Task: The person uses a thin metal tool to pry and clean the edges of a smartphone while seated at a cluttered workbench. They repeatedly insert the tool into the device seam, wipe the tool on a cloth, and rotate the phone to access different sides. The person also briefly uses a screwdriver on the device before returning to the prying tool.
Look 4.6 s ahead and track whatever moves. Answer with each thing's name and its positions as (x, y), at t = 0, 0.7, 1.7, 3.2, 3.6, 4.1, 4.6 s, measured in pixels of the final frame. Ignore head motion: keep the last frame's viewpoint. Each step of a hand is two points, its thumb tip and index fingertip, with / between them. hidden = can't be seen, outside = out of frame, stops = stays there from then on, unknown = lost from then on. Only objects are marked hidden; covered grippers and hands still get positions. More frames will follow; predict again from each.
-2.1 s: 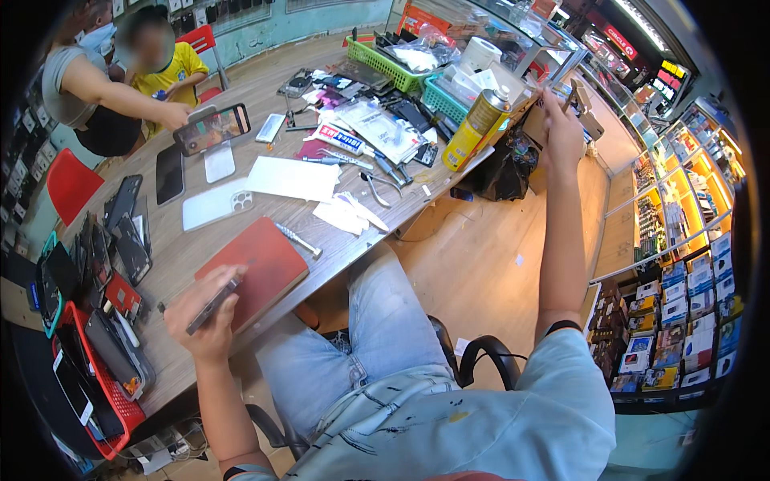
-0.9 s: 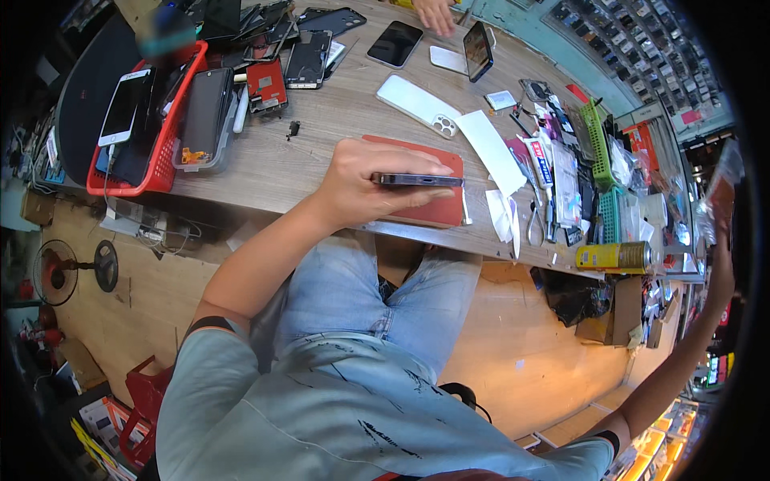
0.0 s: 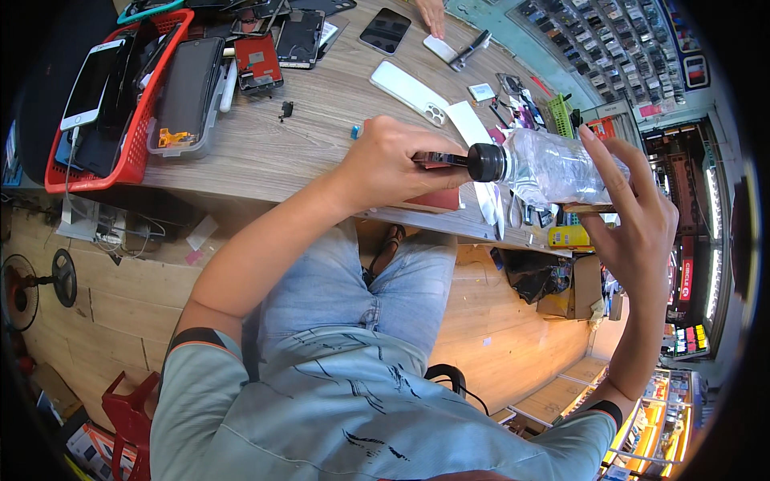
dark smartphone: (445, 160) (449, 162) (443, 163) (438, 169) (441, 178) (440, 177) (440, 189)
clear plastic bottle with black cap and orange label: (556, 168) (556, 162) (559, 158) (520, 147) stops
thin gold metal pry tool: (592, 208) (592, 206) hidden (570, 212) (551, 198) (540, 195) (534, 204)
left hand: (466, 178)/(467, 156) (456, 178)/(463, 158) (455, 177)/(460, 159) (446, 180)/(458, 163) (447, 187)/(461, 166) (449, 189)/(461, 165) (448, 202)/(463, 173)
right hand: (588, 204)/(585, 134) (588, 199)/(590, 133) (547, 172)/(556, 156) (544, 205)/(542, 181) (523, 191)/(518, 169) (520, 195)/(505, 168) (515, 199)/(507, 182)

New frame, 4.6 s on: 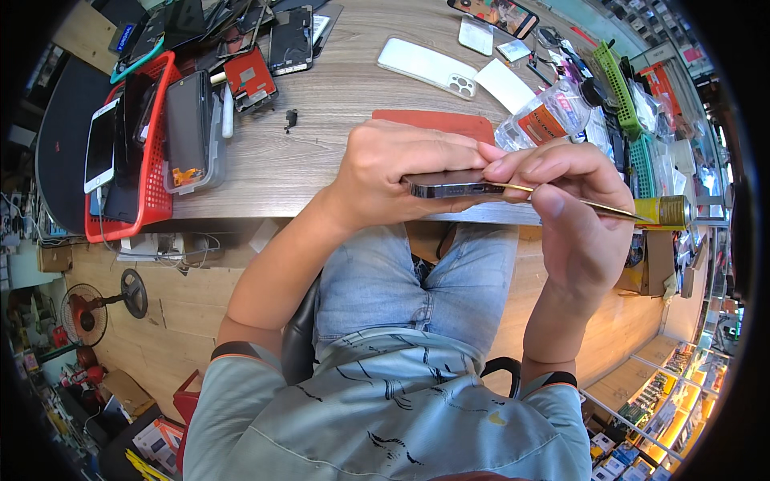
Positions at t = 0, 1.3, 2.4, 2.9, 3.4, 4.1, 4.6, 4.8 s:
thin gold metal pry tool: (575, 202) (574, 204) (575, 213) (575, 218) (576, 218) (575, 224) stops
right hand: (549, 196)/(536, 173) (526, 197)/(525, 179) (522, 205)/(526, 183) (519, 206)/(523, 188) (519, 206)/(524, 187) (518, 210)/(519, 190) (519, 208)/(520, 188) (512, 212)/(516, 191)

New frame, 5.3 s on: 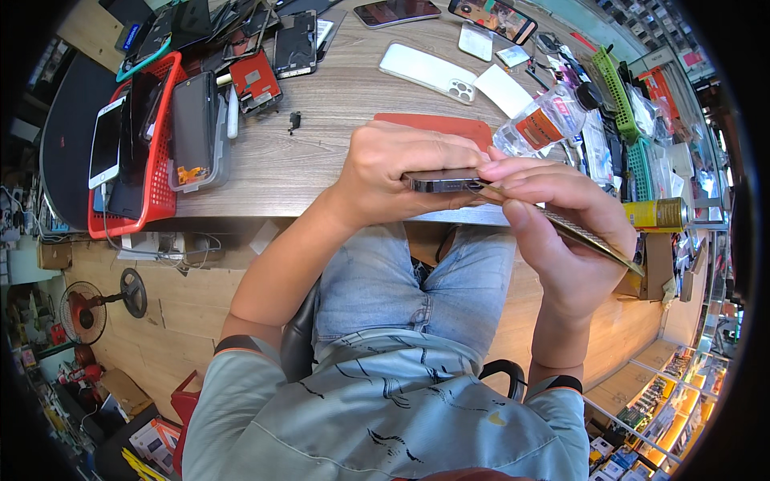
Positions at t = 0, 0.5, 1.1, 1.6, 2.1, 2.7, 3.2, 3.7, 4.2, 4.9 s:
dark smartphone: (458, 182) (457, 179) (457, 180) (460, 190) (456, 181) (456, 183) (455, 180) (453, 178) (452, 178) (444, 173)
thin gold metal pry tool: (565, 225) (560, 233) (562, 226) (573, 223) (570, 220) (568, 219) (568, 215) (570, 212) (573, 214) (563, 204)
right hand: (509, 210)/(510, 190) (507, 207)/(511, 190) (510, 210)/(511, 189) (517, 208)/(518, 190) (513, 203)/(512, 185) (515, 203)/(513, 187) (515, 201)/(513, 183) (514, 200)/(512, 183) (507, 194)/(507, 176) (505, 189)/(504, 169)

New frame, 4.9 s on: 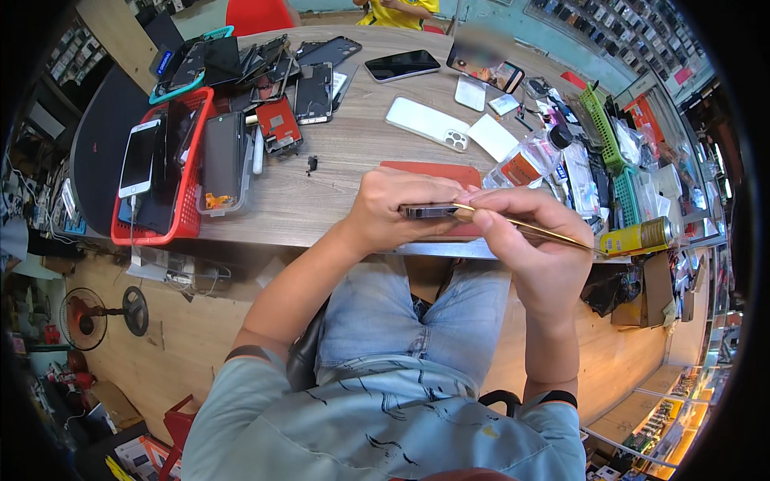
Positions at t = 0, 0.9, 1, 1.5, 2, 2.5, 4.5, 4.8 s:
right hand: (482, 219)/(482, 204) (486, 225)/(485, 208) (486, 224)/(484, 209) (486, 219)/(485, 206) (484, 223)/(485, 202) (496, 221)/(498, 200) (488, 233)/(489, 214) (487, 228)/(490, 212)

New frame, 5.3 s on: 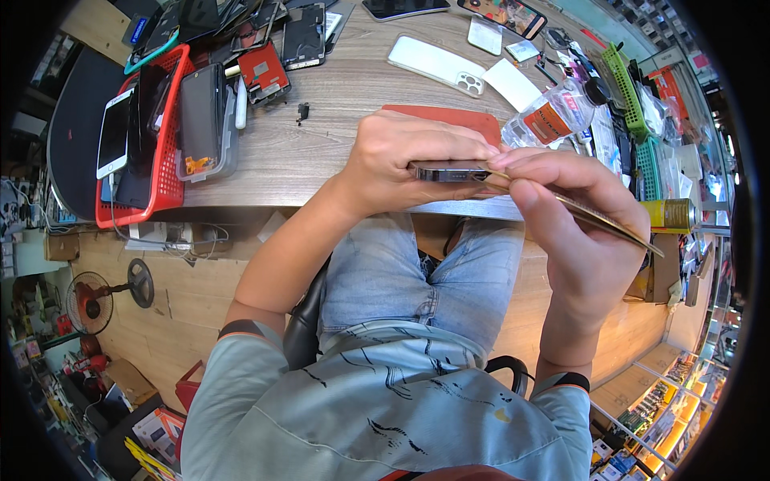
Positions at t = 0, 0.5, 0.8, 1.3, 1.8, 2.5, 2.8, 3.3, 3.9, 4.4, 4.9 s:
dark smartphone: (461, 172) (458, 170) (462, 172) (460, 168) (463, 163) (461, 157) (465, 158) (467, 156) (467, 155) (469, 157) (459, 159)
clear plastic bottle with black cap and orange label: (553, 117) (553, 117) (553, 117) (553, 117) (553, 117) (550, 114) (597, 110) (580, 145) (579, 146) (570, 138) (555, 126)
thin gold metal pry tool: (577, 209) (576, 207) (580, 213) (582, 202) (650, 167) (591, 127) (640, 168) (634, 170) (640, 174) (610, 173) (590, 161)
left hand: (479, 190)/(484, 153) (478, 190)/(483, 151) (479, 190)/(484, 152) (479, 187)/(484, 152) (474, 175)/(488, 148) (473, 171)/(484, 145) (476, 171)/(484, 149) (480, 171)/(485, 147) (479, 170)/(485, 147) (478, 172)/(486, 147) (470, 173)/(482, 148)
right hand: (522, 194)/(521, 174) (520, 193)/(518, 174) (522, 192)/(521, 173) (524, 188)/(522, 171) (664, 166)/(628, 114) (552, 121)/(589, 100) (583, 138)/(626, 96) (600, 174)/(581, 120) (603, 177)/(592, 121) (565, 151)/(603, 114) (558, 135)/(594, 117)

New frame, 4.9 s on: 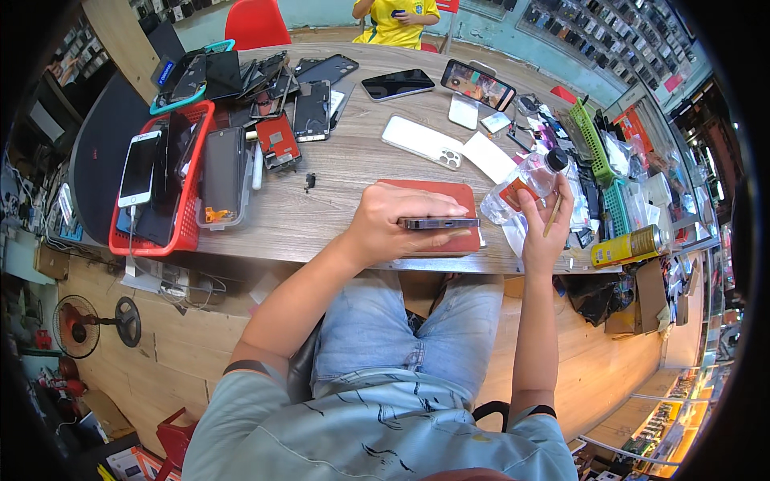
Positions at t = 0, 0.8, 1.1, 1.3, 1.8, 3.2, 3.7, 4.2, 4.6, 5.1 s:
thin gold metal pry tool: (553, 213) (587, 252) (554, 243) (552, 242) (531, 240) (534, 245) (532, 250) (534, 242) (528, 248) (524, 247)
right hand: (524, 195)/(556, 174) (596, 257)/(576, 219) (540, 234)/(521, 210) (526, 239)/(511, 217) (502, 237)/(497, 220) (500, 243)/(497, 228) (496, 244)/(495, 229) (508, 238)/(499, 224) (496, 242)/(491, 228) (490, 243)/(487, 226)

